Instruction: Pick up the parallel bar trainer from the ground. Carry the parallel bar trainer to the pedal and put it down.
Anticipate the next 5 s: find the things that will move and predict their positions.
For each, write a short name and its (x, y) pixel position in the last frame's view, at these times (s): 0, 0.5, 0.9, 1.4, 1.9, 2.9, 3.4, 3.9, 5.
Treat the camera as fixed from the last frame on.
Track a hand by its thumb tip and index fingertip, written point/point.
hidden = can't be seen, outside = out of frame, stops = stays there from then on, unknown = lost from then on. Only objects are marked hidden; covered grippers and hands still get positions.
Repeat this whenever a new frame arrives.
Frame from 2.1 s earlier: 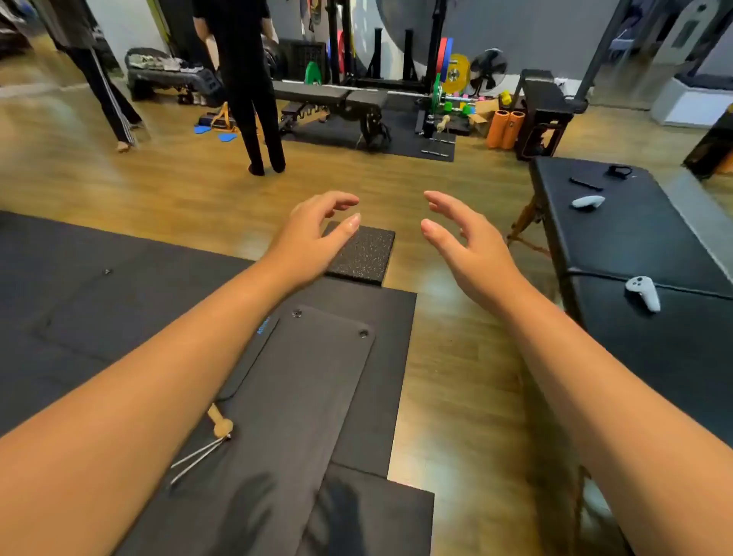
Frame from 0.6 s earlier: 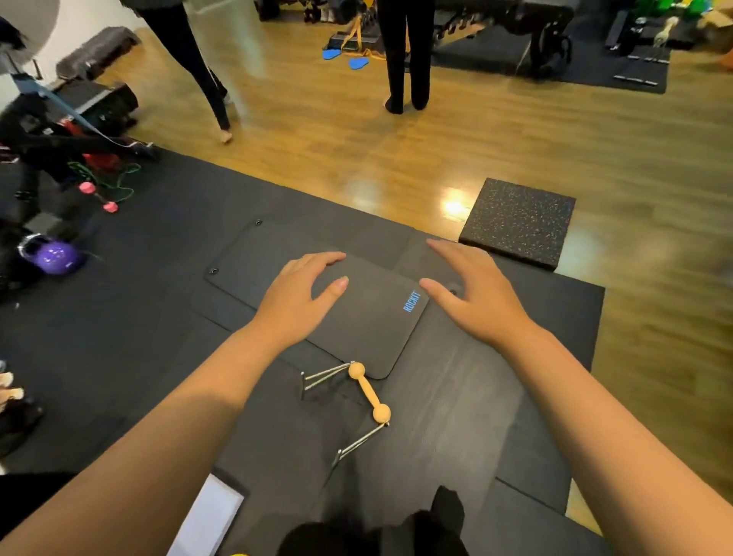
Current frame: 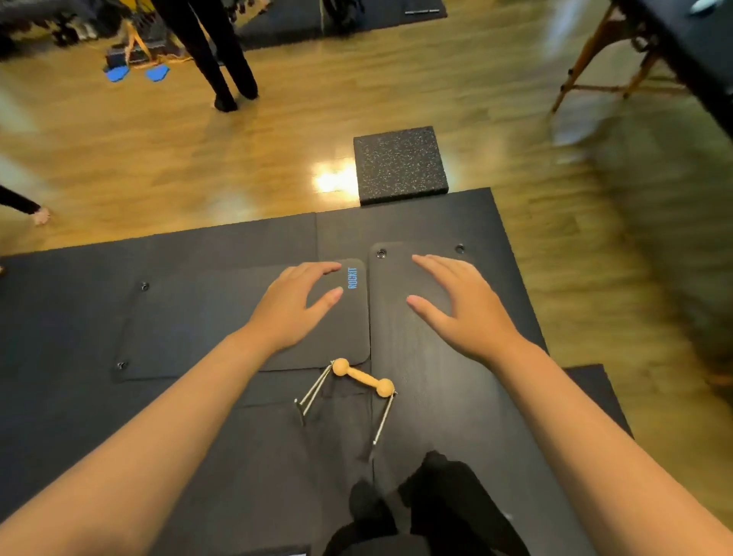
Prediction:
parallel bar trainer with wooden handle and metal legs: (362, 377) (362, 377) (362, 377) (362, 377) (362, 377) (364, 377) (364, 363) (404, 262) outside
left hand: (337, 288)/(338, 265) (343, 317)/(348, 300) (319, 338)/(325, 326) (332, 371)/(336, 362) (335, 374)/(338, 365) (327, 388)/(320, 369) (318, 375)/(309, 383) (309, 289)/(306, 305) (195, 59)/(191, 109)
right hand: (411, 295)/(416, 255) (424, 336)/(435, 303) (371, 380)/(387, 358) (373, 400)/(387, 385) (374, 403)/(386, 392) (378, 425)/(389, 417) (379, 424)/(383, 416) (423, 371)/(426, 362) outside

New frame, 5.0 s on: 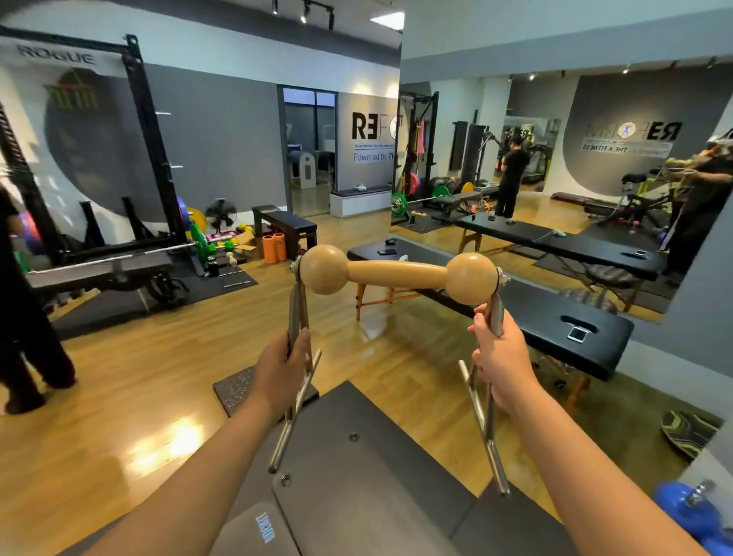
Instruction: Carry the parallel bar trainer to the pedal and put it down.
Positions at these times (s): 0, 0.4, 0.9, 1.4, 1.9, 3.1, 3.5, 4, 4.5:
parallel bar trainer with wooden handle and metal legs: (396, 274) (422, 249) (406, 213) (357, 173) (357, 164) (265, 158) (228, 161) (148, 163) (78, 157)
left hand: (305, 331)/(306, 350) (338, 269)/(347, 295) (347, 227)/(347, 247) (324, 206)/(321, 208) (328, 187)/(330, 189) (248, 176)/(249, 178) (223, 179)/(220, 185) (144, 185)/(144, 189) (83, 181)/(83, 186)
right hand: (479, 311)/(475, 305) (486, 274)/(482, 266) (445, 239)/(442, 232) (398, 189)/(397, 184) (387, 179)/(384, 176) (284, 170)/(282, 168) (241, 173)/(237, 170) (165, 176)/(158, 173) (94, 172)/(83, 169)

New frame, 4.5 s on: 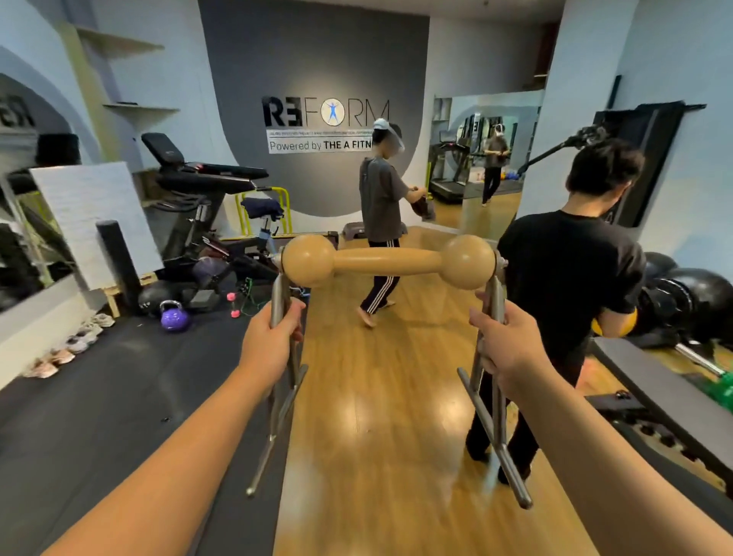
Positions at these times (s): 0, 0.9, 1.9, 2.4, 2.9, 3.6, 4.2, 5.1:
parallel bar trainer with wooden handle and metal legs: (387, 261) (380, 194) (361, 170) (361, 163) (356, 155) (358, 153) (364, 149) (373, 147)
left hand: (296, 301)/(305, 309) (334, 211)/(338, 218) (334, 180)/(336, 184) (341, 168)/(342, 172) (339, 162)/(340, 166) (345, 156)/(345, 159) (353, 153)/(353, 155) (363, 153)/(363, 154)
right hand: (475, 308)/(478, 292) (421, 216)/(420, 213) (385, 180)/(385, 182) (382, 171)/(381, 169) (373, 161)/(372, 160) (373, 158)/(373, 160) (378, 154)/(378, 154) (384, 150)/(383, 151)

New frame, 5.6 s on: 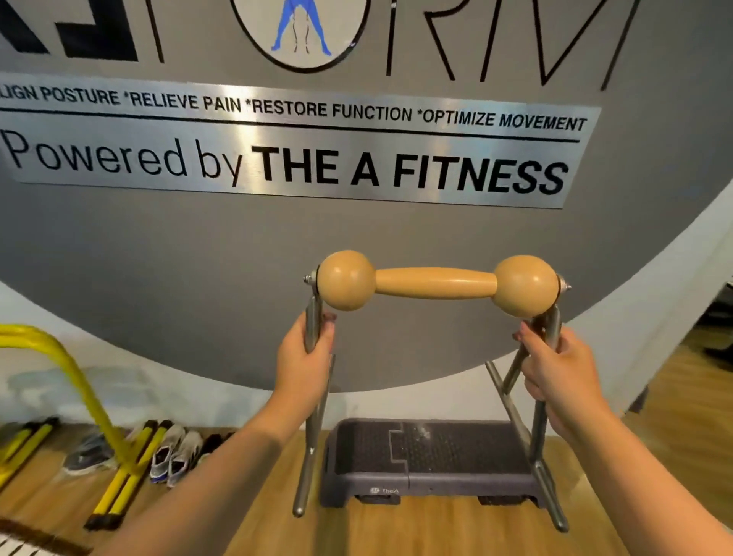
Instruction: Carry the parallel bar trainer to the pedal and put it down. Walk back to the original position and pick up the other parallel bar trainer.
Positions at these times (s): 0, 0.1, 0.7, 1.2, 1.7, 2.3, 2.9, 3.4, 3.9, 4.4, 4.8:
parallel bar trainer with wooden handle and metal legs: (435, 283) (432, 273) (433, 310) (410, 362) (403, 391) (400, 400) (401, 407) (402, 403) (402, 403) (402, 403) hidden
left hand: (329, 320)/(338, 324) (339, 309)/(348, 310) (384, 332)/(380, 340) (371, 376)/(370, 381) (368, 403)/(367, 401) (369, 408)/(363, 408) (365, 418)/(360, 422) (372, 429)/(365, 427) (382, 356)/(382, 355) (405, 224)/(409, 230) (405, 143)/(401, 145)
right hand: (524, 325)/(517, 333) (511, 311)/(505, 319) (466, 331)/(467, 336) (441, 377)/(442, 386) (432, 402)/(433, 408) (429, 411)/(428, 411) (431, 424)/(430, 427) (428, 426)/(439, 411) (433, 364)/(436, 352) (439, 239)/(436, 230) (432, 166)/(426, 156)

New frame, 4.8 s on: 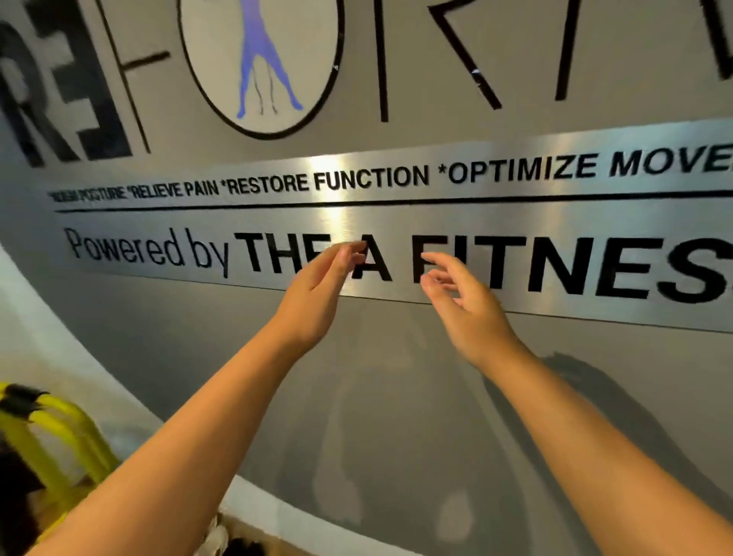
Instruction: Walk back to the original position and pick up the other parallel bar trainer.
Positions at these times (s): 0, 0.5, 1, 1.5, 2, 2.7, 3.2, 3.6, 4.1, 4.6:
left hand: (346, 247)/(367, 242) outside/(32, 213) outside unknown
right hand: (425, 279)/(419, 257) (151, 227)/(141, 206) outside unknown

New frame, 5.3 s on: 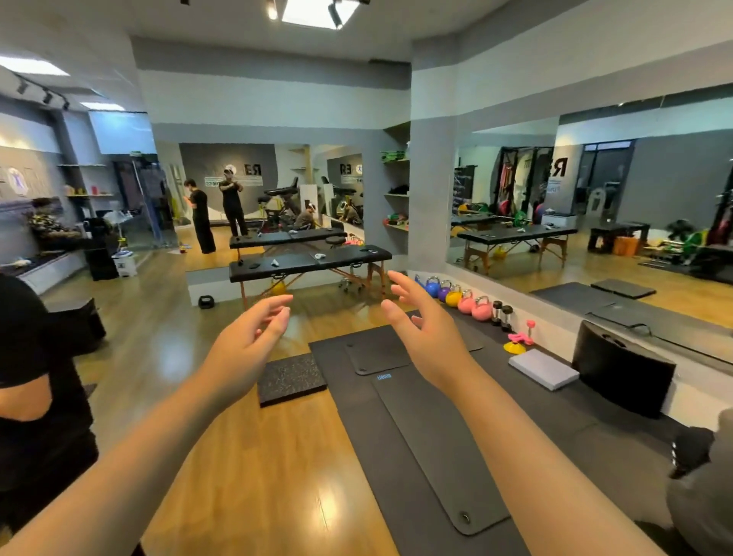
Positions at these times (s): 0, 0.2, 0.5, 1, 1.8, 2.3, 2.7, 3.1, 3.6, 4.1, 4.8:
left hand: (283, 311)/(293, 295) (303, 277)/(310, 266) (299, 240)/(299, 233) (285, 230)/(284, 224) (250, 228)/(246, 223) (247, 211)/(243, 206) (236, 208)/(234, 204) (221, 205)/(220, 202) (204, 200)/(201, 198) (155, 208)/(149, 206) (98, 220)/(91, 220)
right hand: (385, 298)/(388, 267) (377, 273)/(379, 251) (349, 238)/(346, 225) (319, 228)/(317, 217) (275, 221)/(272, 217) (267, 206)/(264, 203) (253, 201)/(253, 197) (238, 200)/(237, 198) (218, 197)/(215, 194) (172, 203)/(167, 199) (114, 214)/(106, 212)

